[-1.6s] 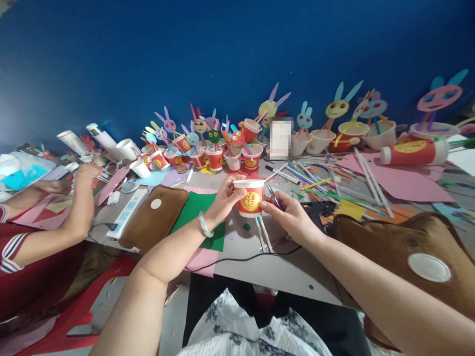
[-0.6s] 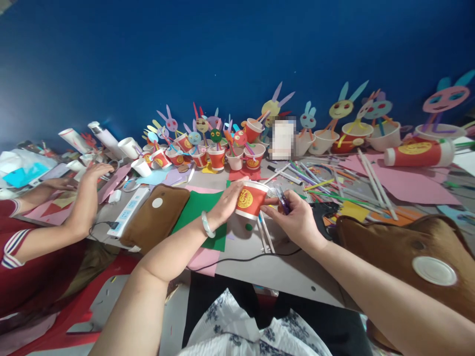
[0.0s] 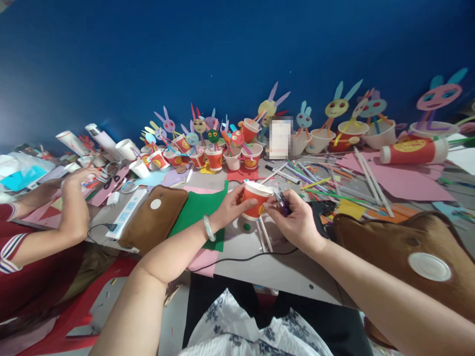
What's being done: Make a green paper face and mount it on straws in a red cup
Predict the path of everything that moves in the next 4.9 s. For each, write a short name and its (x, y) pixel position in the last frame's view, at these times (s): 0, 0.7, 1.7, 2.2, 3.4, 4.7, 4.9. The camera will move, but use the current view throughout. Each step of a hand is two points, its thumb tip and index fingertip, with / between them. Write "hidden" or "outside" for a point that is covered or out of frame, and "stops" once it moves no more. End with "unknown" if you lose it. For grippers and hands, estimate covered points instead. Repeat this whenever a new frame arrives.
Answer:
black and yellow craft knife: (281, 201) (267, 206) (263, 204) stops
left hand: (258, 198)/(257, 193) (242, 185)/(251, 187) (248, 198)/(251, 186) stops
right hand: (265, 204)/(274, 206) (264, 205)/(275, 211) (260, 205)/(261, 215) (258, 207)/(261, 217) (257, 207)/(264, 217) (259, 207)/(261, 215) (258, 208)/(261, 214)

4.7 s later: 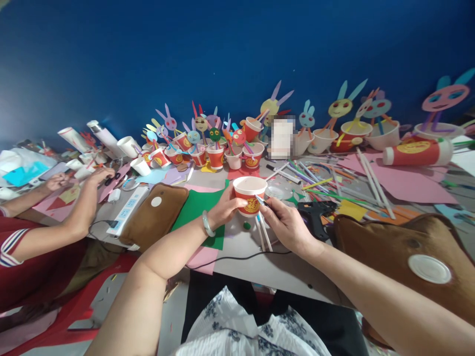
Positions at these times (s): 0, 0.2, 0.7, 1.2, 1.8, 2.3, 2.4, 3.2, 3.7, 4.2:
left hand: (248, 202)/(250, 185) (249, 198)/(251, 183) (237, 183)/(253, 183) (241, 190)/(244, 180) (246, 197)/(240, 178) (247, 198)/(240, 178) (246, 197)/(239, 177) (248, 200)/(240, 179) stops
right hand: (259, 206)/(262, 214) (259, 207)/(262, 214) (258, 209)/(267, 218) (255, 208)/(261, 219) (254, 209)/(266, 220) stops

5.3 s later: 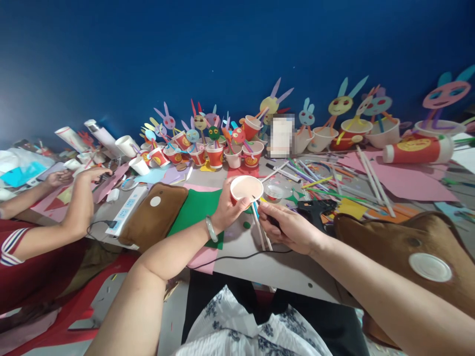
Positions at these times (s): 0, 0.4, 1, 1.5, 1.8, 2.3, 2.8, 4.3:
black and yellow craft knife: (268, 214) (268, 213) (263, 203) (263, 201) (263, 201) (262, 202) (262, 200) (268, 199)
left hand: (249, 198)/(242, 179) (249, 198)/(242, 180) (252, 197)/(239, 171) (251, 194)/(245, 194) (245, 186)/(243, 186) (253, 194)/(250, 196) (253, 199)/(251, 204) (256, 197)/(248, 205)
right hand: (260, 200)/(265, 220) (260, 200)/(265, 220) (262, 197)/(269, 216) (258, 202)/(265, 216) (257, 203)/(258, 212) (258, 203)/(255, 209) (258, 202)/(256, 211) (262, 202)/(264, 202)

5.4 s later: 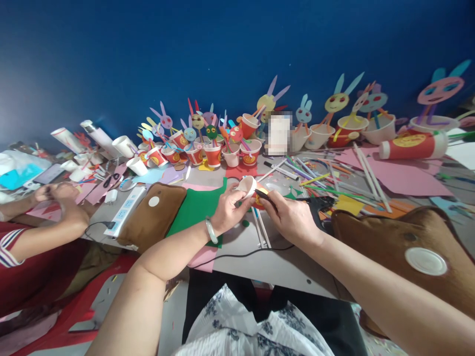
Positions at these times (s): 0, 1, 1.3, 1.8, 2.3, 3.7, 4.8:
red paper cup with yellow emblem: (252, 191) (252, 191) (253, 195) (252, 199) (254, 198) (240, 217) (236, 220)
black and yellow craft knife: (266, 198) (267, 197) (268, 198) (267, 200) (268, 199) (262, 207) (259, 208)
left hand: (255, 198)/(245, 208) (256, 198)/(245, 209) (253, 197)/(245, 208) (250, 197)/(245, 208) (251, 197)/(244, 208) (241, 197)/(237, 207) (241, 201)/(235, 209)
right hand: (262, 199)/(266, 200) (262, 200)/(265, 201) (263, 200)/(269, 202) (260, 202)/(266, 206) (262, 200)/(267, 205) (256, 210)/(265, 215) (255, 213)/(265, 219)

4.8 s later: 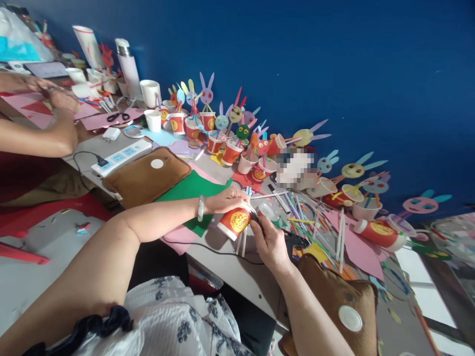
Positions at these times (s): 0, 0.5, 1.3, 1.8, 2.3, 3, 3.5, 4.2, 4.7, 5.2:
red paper cup with yellow emblem: (235, 220) (234, 221) (236, 221) (242, 218) (251, 211) (257, 203) stops
black and yellow craft knife: (256, 220) (256, 221) (258, 220) (266, 224) (270, 220) stops
left hand: (249, 206)/(238, 210) (248, 206)/(240, 211) (248, 207)/(239, 210) (250, 199)/(242, 207) (255, 200)/(257, 204) (258, 202)/(258, 204) (257, 206)/(254, 210) (256, 208)/(254, 210) (257, 210)/(255, 212) (259, 211)/(255, 213)
right hand: (252, 222)/(256, 231) (253, 222)/(259, 233) (254, 223)/(259, 235) (259, 223)/(262, 228) (263, 217)/(264, 222) (263, 216)/(267, 224) (261, 216)/(265, 227) (263, 217)/(265, 224) (265, 217)/(264, 217) (265, 217)/(264, 219)

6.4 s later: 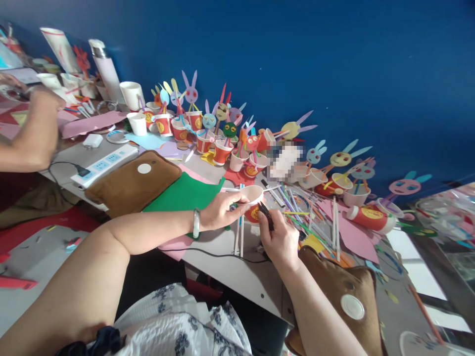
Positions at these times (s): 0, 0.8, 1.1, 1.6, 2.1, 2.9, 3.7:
red paper cup with yellow emblem: (252, 203) (252, 204) (252, 205) (249, 210) (246, 214) (240, 217) (237, 218)

